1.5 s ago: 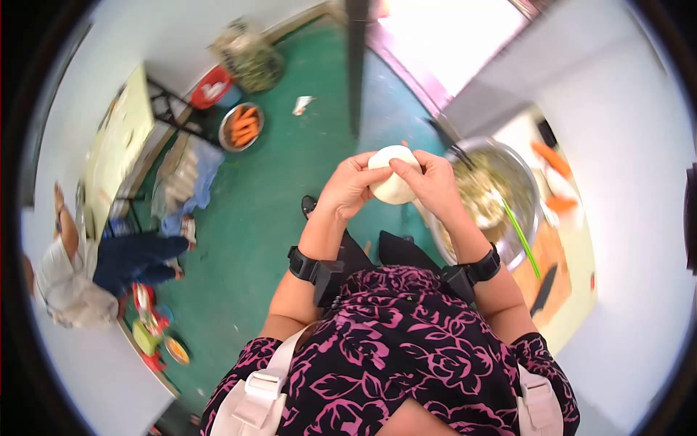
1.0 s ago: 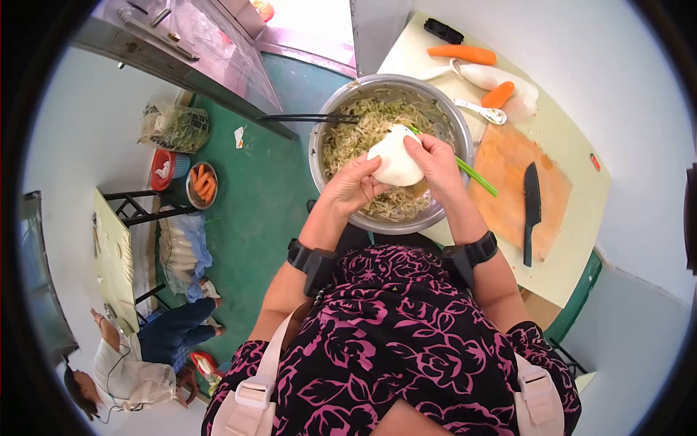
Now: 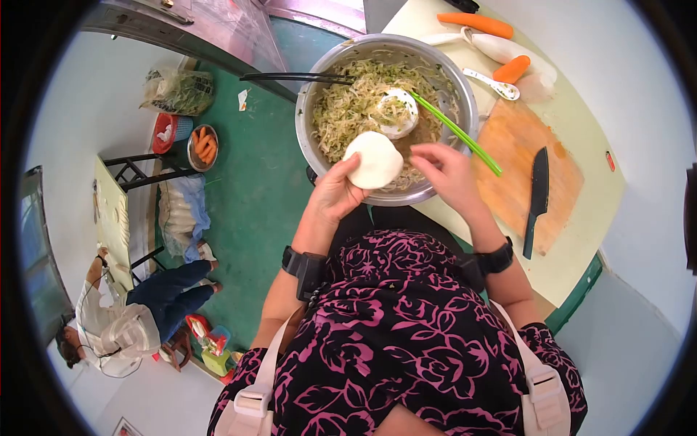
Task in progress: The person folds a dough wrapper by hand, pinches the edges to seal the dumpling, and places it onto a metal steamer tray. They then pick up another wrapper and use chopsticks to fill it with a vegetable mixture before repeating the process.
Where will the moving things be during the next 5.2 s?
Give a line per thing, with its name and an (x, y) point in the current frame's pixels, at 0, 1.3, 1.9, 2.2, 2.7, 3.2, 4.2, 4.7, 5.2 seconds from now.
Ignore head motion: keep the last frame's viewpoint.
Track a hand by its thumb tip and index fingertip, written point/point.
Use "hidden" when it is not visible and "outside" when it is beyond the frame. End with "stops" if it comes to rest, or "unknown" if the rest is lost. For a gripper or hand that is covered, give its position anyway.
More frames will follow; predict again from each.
round white dough wrapper: (374, 160) (308, 150) (295, 147) (317, 135) (336, 132) (330, 137) (306, 142) (311, 140) (339, 134)
pair of green chopsticks: (455, 131) (403, 135) (422, 116) (434, 108) (435, 127) (434, 121) (433, 139) (441, 129) (431, 132)
left hand: (352, 152)/(370, 143) (281, 146)/(301, 134) (264, 147)/(288, 132) (284, 130)/(310, 116) (327, 126)/(334, 115) (317, 127)/(328, 119) (292, 136)/(302, 127) (296, 133)/(307, 123) (320, 122)/(337, 115)
right hand: (416, 165)/(418, 155) (398, 136)/(391, 127) (438, 108)/(433, 106) (461, 104)/(454, 100) (454, 120)/(450, 114) (461, 116)/(457, 108) (439, 140)/(434, 134) (458, 126)/(454, 121) (450, 129)/(447, 122)

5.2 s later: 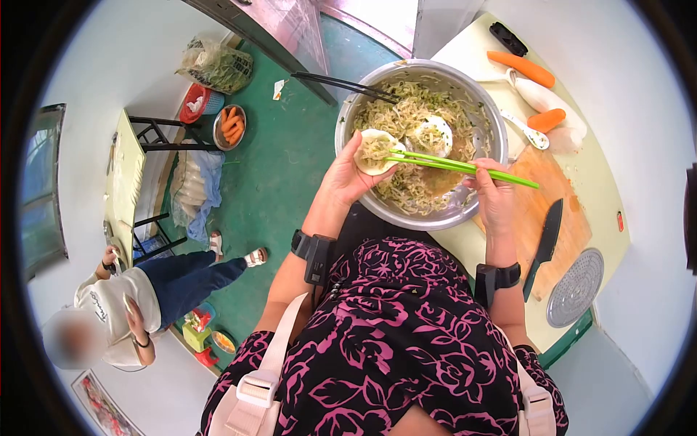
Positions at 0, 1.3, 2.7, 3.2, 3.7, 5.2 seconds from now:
round white dough wrapper: (378, 152) (386, 159) (395, 162) (393, 161) (391, 161) (420, 165)
pair of green chopsticks: (462, 167) (474, 173) (473, 189) (470, 193) (516, 191) (505, 110)
left hand: (362, 137)/(379, 132) (385, 152)/(389, 142) (393, 155)/(395, 148) (391, 154)/(394, 148) (391, 153)/(393, 146) (419, 159)/(419, 150)
right hand: (482, 171)/(481, 164) (506, 179)/(505, 171) (489, 193)/(490, 187) (480, 198)/(483, 193) (535, 199)/(538, 194) (502, 114)/(510, 114)

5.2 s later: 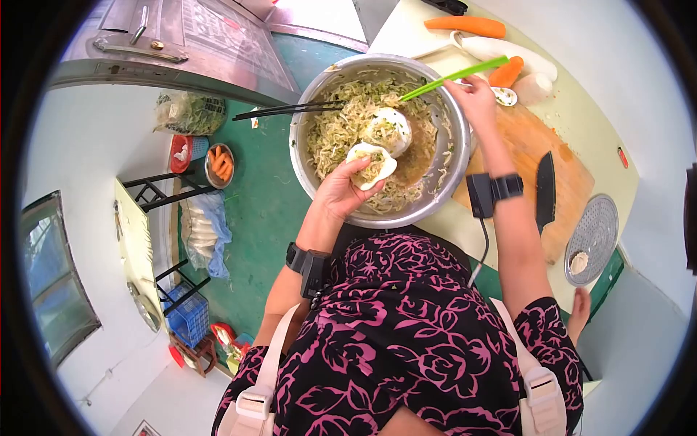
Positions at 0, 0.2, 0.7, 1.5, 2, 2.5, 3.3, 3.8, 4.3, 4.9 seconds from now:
round white dough wrapper: (371, 166) (371, 166) (370, 171) (377, 156) (376, 150) (363, 158) (336, 175) (331, 188) (336, 181) (345, 155)
pair of green chopsticks: (453, 77) (457, 107) (452, 76) (406, 58) stops
left hand: (365, 160)/(368, 150) (366, 160)/(371, 151) (364, 166)/(368, 155) (373, 150)/(375, 141) (369, 151)/(375, 144) (379, 155)/(390, 153) (335, 172)/(350, 172) (333, 185)/(348, 183) (317, 210)/(329, 189) (339, 149)/(354, 141)
right hand: (448, 84)/(460, 79) (468, 117)/(468, 111) (466, 66)/(470, 58) (446, 98)/(440, 96) (425, 166)/(425, 160) (416, 177)/(421, 172) (348, 198)/(352, 170) (342, 212)/(345, 182) (358, 213)/(363, 189) (364, 177)/(362, 149)

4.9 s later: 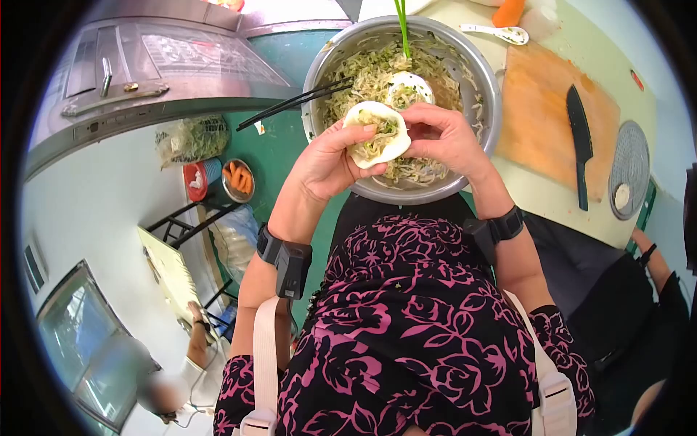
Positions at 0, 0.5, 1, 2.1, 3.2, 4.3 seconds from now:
round white dough wrapper: (377, 133) (378, 126) (381, 139) (395, 134) (403, 142) (409, 147)
left hand: (369, 127)/(382, 114) (369, 120)/(380, 105) (377, 132)/(386, 116) (396, 127)/(406, 109) (409, 137)/(414, 117) (415, 141)/(418, 125)
right hand: (404, 153)/(393, 121) (411, 148)/(402, 114) (414, 153)/(404, 129) (424, 134)/(421, 123) (432, 142)/(423, 119) (430, 149)/(426, 132)

